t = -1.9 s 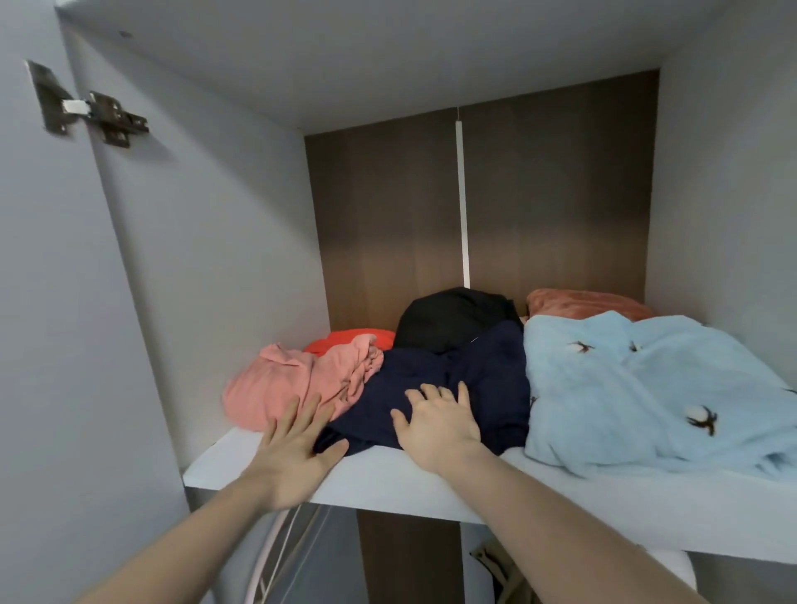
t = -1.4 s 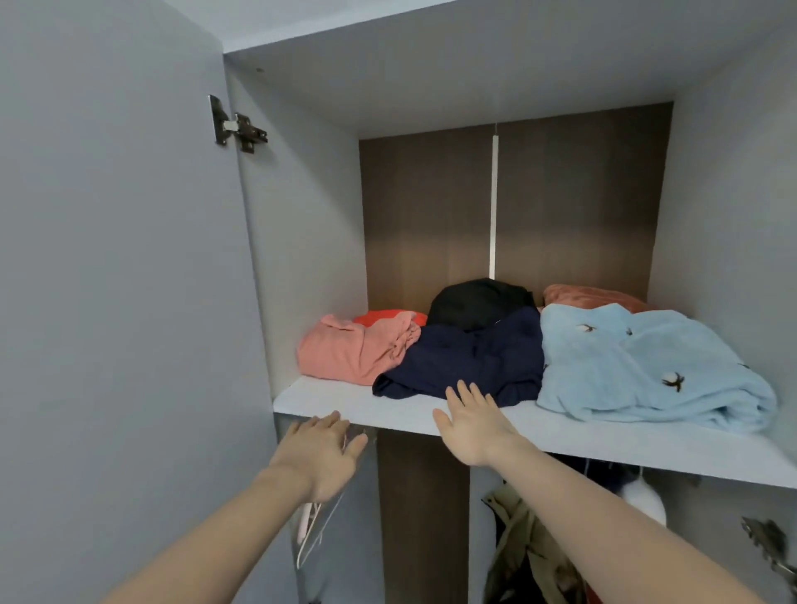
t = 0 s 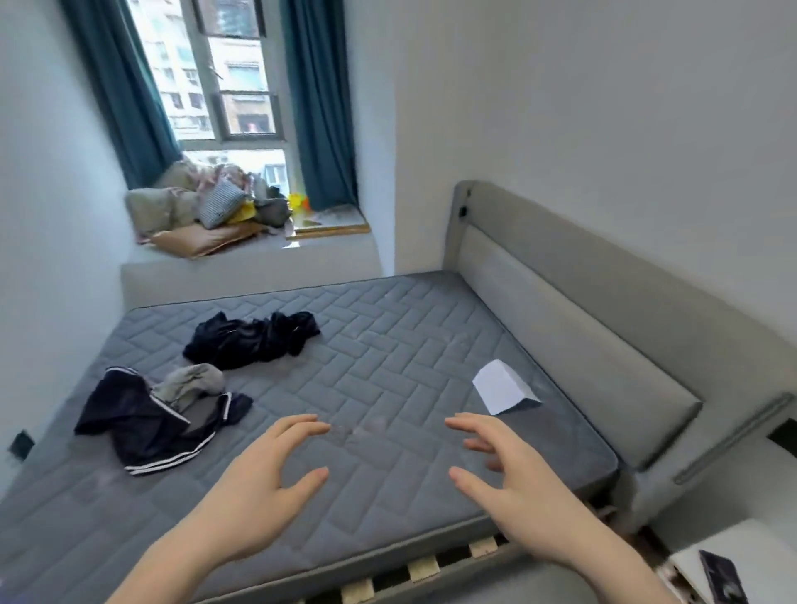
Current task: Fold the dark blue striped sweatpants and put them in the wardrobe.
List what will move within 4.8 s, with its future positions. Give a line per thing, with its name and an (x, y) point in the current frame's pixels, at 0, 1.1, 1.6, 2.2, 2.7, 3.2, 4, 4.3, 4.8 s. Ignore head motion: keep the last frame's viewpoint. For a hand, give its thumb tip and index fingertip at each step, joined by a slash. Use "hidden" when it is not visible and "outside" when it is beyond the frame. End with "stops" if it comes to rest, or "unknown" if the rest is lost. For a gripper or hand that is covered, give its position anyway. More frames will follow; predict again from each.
dark blue sweatpants with white stripes: (149, 430) (149, 430) (149, 430) (150, 428) (77, 394) (45, 454) (75, 366) (64, 382) (40, 448)
left hand: (327, 472)/(334, 431) (99, 457)/(94, 445) (81, 470)/(84, 469) (160, 454)/(151, 447) (52, 379)/(53, 368) (6, 361)/(11, 347) (53, 421)/(65, 399) (64, 418)/(69, 419) (47, 335)/(48, 339)
right hand: (450, 471)/(444, 424) (202, 391)/(194, 376) (170, 399)/(174, 387) (186, 458)/(184, 444) (146, 433)/(150, 417) (78, 429)/(68, 432) (50, 260)/(31, 266) (55, 240)/(29, 238) outside/(32, 412)

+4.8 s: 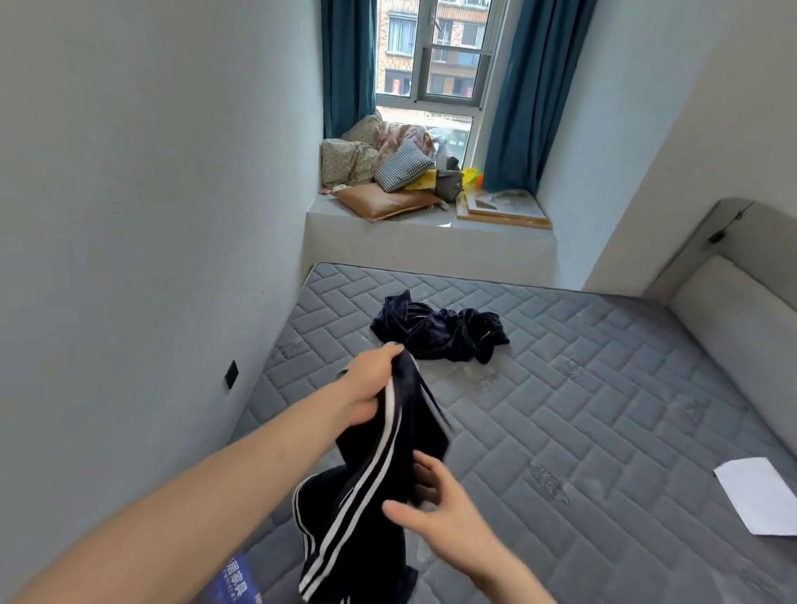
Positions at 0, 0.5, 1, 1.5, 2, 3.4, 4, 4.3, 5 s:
dark blue sweatpants with white stripes: (367, 479) (388, 488) (408, 489) (372, 496) (389, 516) (536, 128) (499, 322) (486, 436) (462, 514)
left hand: (404, 353)/(413, 362) (401, 392)/(408, 413) (390, 454)/(386, 450) (421, 426)/(410, 426) (331, 487)/(326, 476) outside (467, 305)/(467, 303) (440, 436)/(427, 430) outside
right hand: (379, 510)/(400, 459) (468, 429)/(451, 425) (453, 433)/(448, 432) (414, 443)/(422, 391) (429, 477)/(444, 468) (679, 28)/(665, 37) (594, 338)/(588, 339) (552, 481)/(545, 478) outside

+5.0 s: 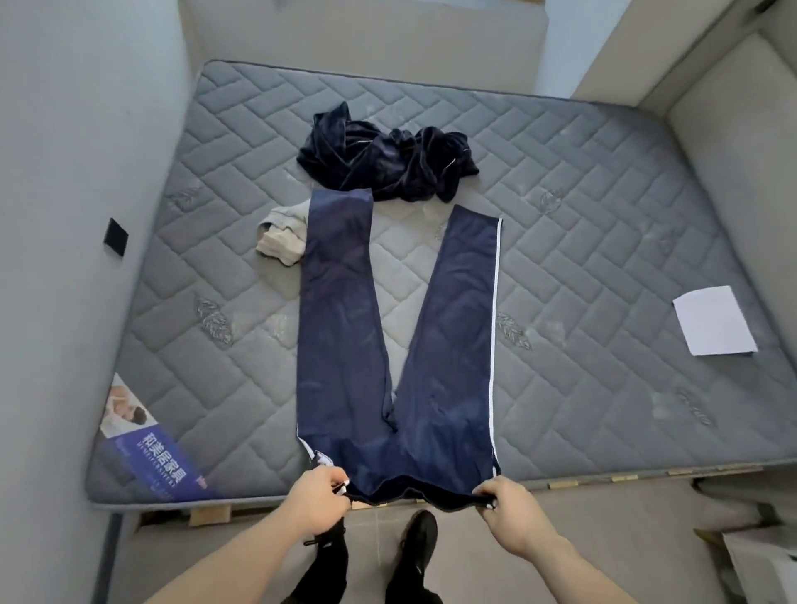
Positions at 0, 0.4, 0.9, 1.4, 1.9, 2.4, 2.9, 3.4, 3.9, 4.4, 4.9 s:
dark blue sweatpants with white stripes: (417, 399) (422, 405) (436, 396) (450, 392) (442, 382) (434, 372) (453, 366) (451, 363) (437, 346) (450, 332) (449, 310)
left hand: (339, 502)/(342, 499) (361, 504)/(365, 503) (414, 467)/(422, 465) (483, 511)/(483, 513) (470, 520)/(487, 523) (442, 398)/(420, 404) (494, 404)/(487, 411) (377, 341)/(342, 325) (396, 340)/(332, 316) (404, 334)/(333, 315) (406, 335)/(334, 314)
right hand: (481, 508)/(470, 504) (481, 523)/(468, 524) (501, 541)/(476, 519) (513, 519)/(503, 494) (485, 483)/(484, 472) (449, 460)/(456, 461) (486, 466)/(490, 468) (466, 389)/(476, 376) (451, 331)/(449, 333) (467, 320)/(482, 306) (454, 263)/(458, 275)

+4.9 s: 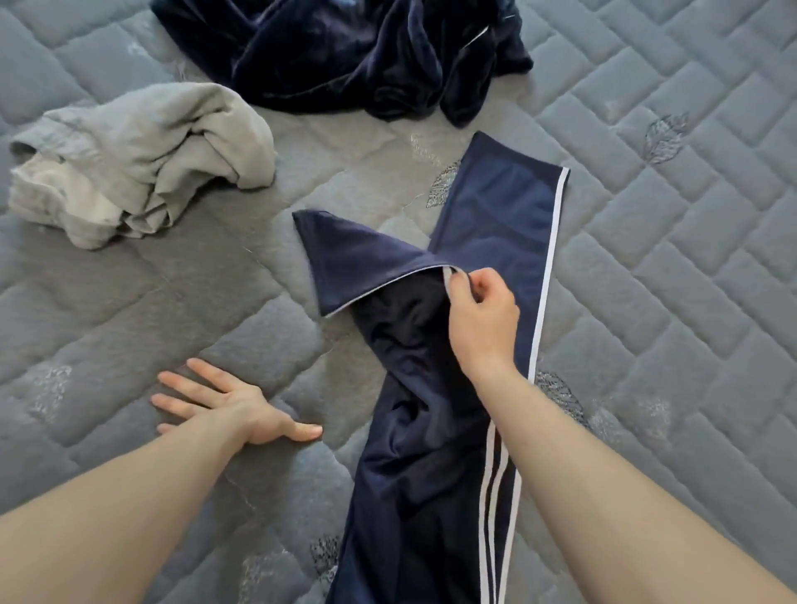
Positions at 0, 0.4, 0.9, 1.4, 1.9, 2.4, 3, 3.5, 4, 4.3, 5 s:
dark blue sweatpants with white stripes: (436, 386) (454, 373) (454, 364) (456, 359) (444, 400) (434, 465) (433, 498) (433, 526) outside (439, 587) (501, 537)
right hand: (459, 272)/(465, 301) (522, 288)/(562, 273) (511, 211)/(509, 229) (524, 257)/(560, 255) (503, 382)/(519, 387) (472, 586)/outside outside outside outside outside (660, 527)/(591, 502)

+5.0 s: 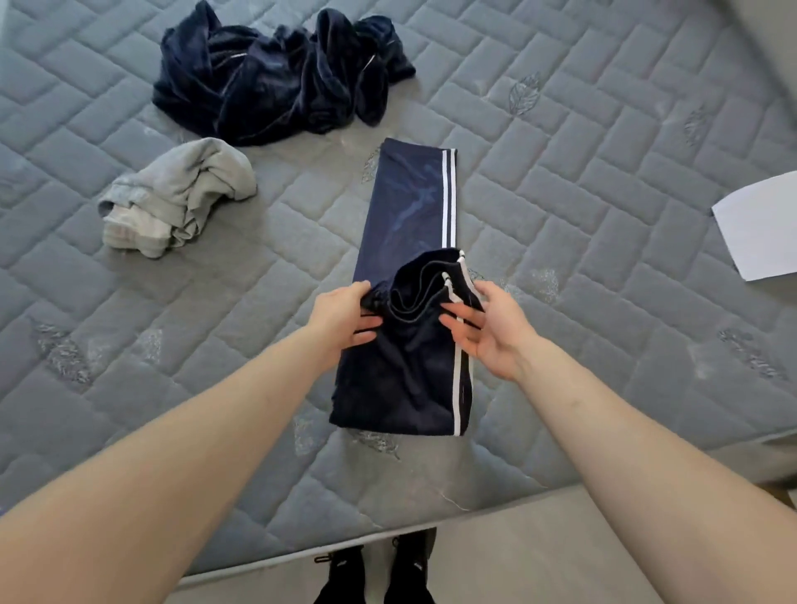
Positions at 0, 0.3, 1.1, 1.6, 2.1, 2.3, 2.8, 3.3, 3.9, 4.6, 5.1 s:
dark blue sweatpants with white stripes: (405, 318) (401, 293) (403, 318) (397, 467) (397, 425) (403, 401) (396, 363) (402, 375) (427, 453) (420, 456) (365, 449)
left hand: (368, 282)/(374, 291) (367, 319)/(353, 316) (357, 412)/(355, 411) outside (345, 461)/(346, 462) (355, 378)/(347, 369) (358, 339)/(325, 319) (400, 415)/(377, 418) (389, 422)/(334, 397) (360, 431)/(364, 421) (331, 394)/(361, 411)
right hand: (471, 287)/(450, 294) (445, 320)/(469, 311) (437, 421)/(439, 423) outside (482, 462)/(472, 482) (473, 381)/(469, 383) (442, 342)/(463, 327) (432, 415)/(453, 417) (467, 445)/(491, 433) (448, 444)/(468, 416) (342, 466)/(357, 415)

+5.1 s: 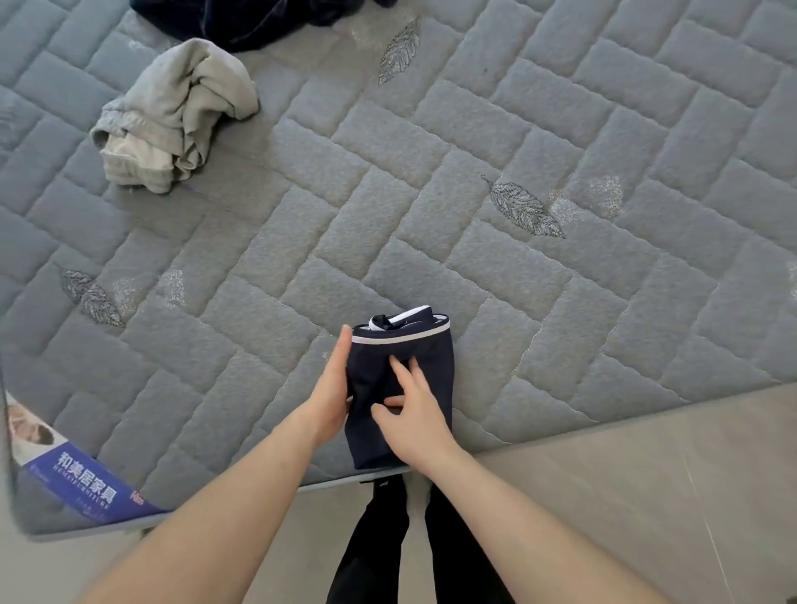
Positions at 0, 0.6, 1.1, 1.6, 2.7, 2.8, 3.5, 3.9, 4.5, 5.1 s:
dark blue sweatpants with white stripes: (398, 386) (424, 377) (436, 379) (434, 414) hidden hidden hidden hidden hidden hidden
left hand: (358, 330)/(392, 347) (384, 369)/(384, 362) (426, 353)/(363, 300) (405, 391)/(378, 357) unknown
right hand: (375, 403)/(388, 351) (449, 413)/(487, 388) (450, 408)/(503, 365) (475, 408)/(502, 383) unknown

